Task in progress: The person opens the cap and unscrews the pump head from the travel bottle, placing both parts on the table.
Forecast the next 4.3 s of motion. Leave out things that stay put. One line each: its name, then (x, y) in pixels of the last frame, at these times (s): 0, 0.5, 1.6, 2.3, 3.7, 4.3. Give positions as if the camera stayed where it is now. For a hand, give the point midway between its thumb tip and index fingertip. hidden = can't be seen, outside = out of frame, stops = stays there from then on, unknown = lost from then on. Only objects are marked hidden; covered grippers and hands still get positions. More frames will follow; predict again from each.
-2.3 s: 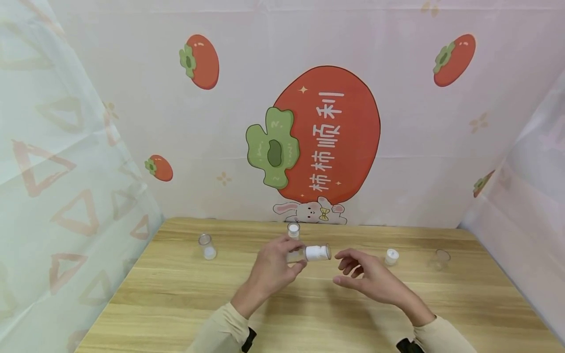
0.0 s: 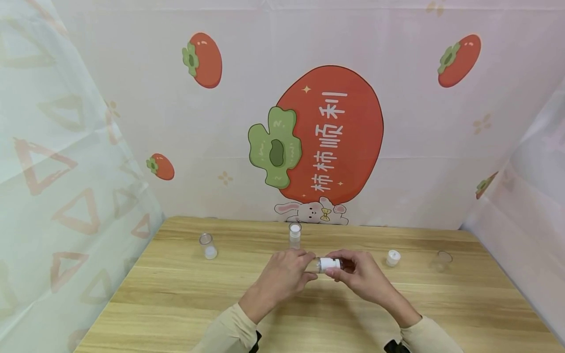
clear travel bottle: (311, 265) (311, 265) (305, 264) (301, 264) stops
clear plastic cap: (334, 264) (334, 264) (353, 261) (384, 259) (418, 259) (422, 263)
white pump head: (328, 264) (329, 264) (322, 263) (318, 263) stops
left hand: (312, 269) (313, 270) (306, 269) (302, 269) stops
right hand: (320, 269) (321, 270) (344, 263) (375, 259) (410, 259) (418, 260)

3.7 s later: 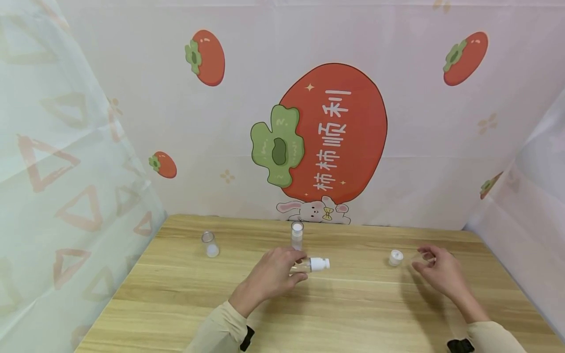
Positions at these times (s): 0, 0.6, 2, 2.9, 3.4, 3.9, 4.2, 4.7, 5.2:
clear travel bottle: (302, 265) (301, 266) (299, 265) (302, 262) (309, 267) (312, 270) (314, 271) (317, 269) (318, 267)
clear plastic cap: (421, 260) (425, 264) (432, 261) stops
white pump head: (319, 264) (318, 265) (315, 264) (319, 261) (326, 266) (331, 270) (333, 270) stops
left hand: (303, 271) (302, 271) (299, 271) (303, 268) (309, 272) (314, 275) (316, 274) (318, 272) (320, 270)
right hand: (413, 259) (421, 261) (426, 256) (390, 247) (361, 253) (344, 255) (336, 259) (328, 268) (327, 268)

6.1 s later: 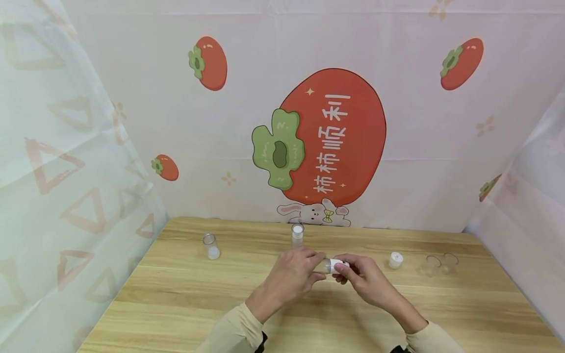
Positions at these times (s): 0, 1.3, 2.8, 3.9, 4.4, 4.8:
white pump head: (337, 266) (337, 269) (339, 265) (340, 264) (348, 264) (352, 261)
right hand: (329, 269) (331, 264) (330, 268) (331, 269) (337, 268) (340, 263)

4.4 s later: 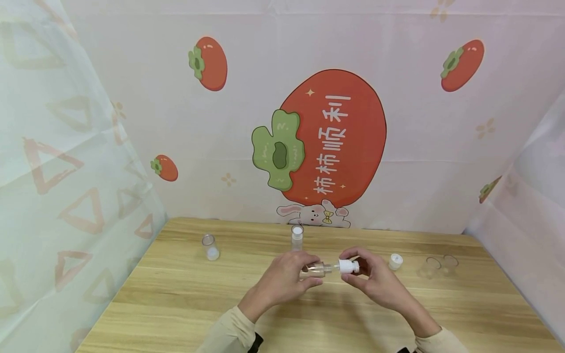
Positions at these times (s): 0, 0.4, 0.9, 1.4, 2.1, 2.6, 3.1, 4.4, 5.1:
clear travel bottle: (316, 270) (315, 269) (315, 270) (315, 269) (315, 270) (311, 267) (307, 265) (262, 241) (246, 242)
white pump head: (348, 266) (351, 263) (357, 260) (367, 258) (371, 262) stops
left hand: (319, 276) (318, 275) (318, 275) (319, 275) (318, 275) (314, 272) (310, 269) (263, 240) (244, 238)
right hand: (337, 270) (340, 265) (350, 260) (360, 259) (365, 264) (364, 265) (364, 266) (363, 260) (360, 261)

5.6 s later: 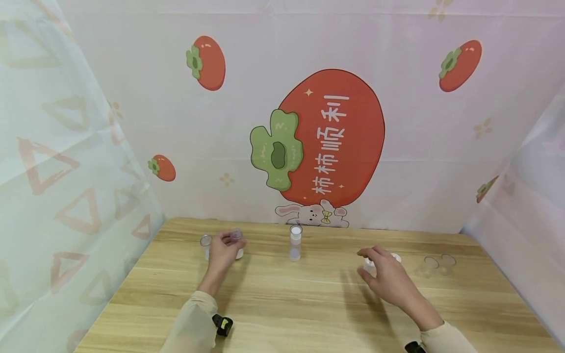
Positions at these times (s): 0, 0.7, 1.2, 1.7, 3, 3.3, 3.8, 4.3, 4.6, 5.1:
left hand: (234, 239) (231, 240) (231, 242) (233, 235) (277, 238) (283, 242) (289, 244) (293, 245) (294, 246) (299, 246)
right hand: (355, 264) (352, 268) (349, 273) (348, 274) (343, 278) stops

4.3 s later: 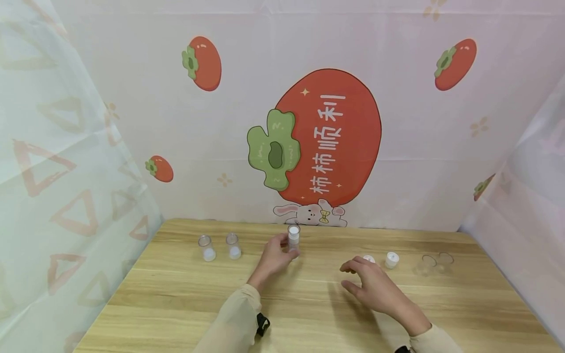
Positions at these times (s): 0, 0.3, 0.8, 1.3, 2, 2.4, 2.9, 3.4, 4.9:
clear travel bottle with white pump: (293, 243) (293, 244) (297, 245) (301, 250) (315, 262) (317, 266) (319, 267) (318, 266) (308, 261)
clear plastic cap: (294, 230) (294, 231) (302, 236) (314, 242) (331, 261) (333, 266) (334, 267) (334, 265) (367, 262)
left hand: (291, 245) (292, 246) (297, 245) (303, 251) (312, 264) (313, 269) (316, 272) (316, 273) (305, 268)
right hand: (338, 278) (337, 279) (337, 276) (331, 270) (324, 263) (320, 270) (322, 270) (322, 268) (356, 264)

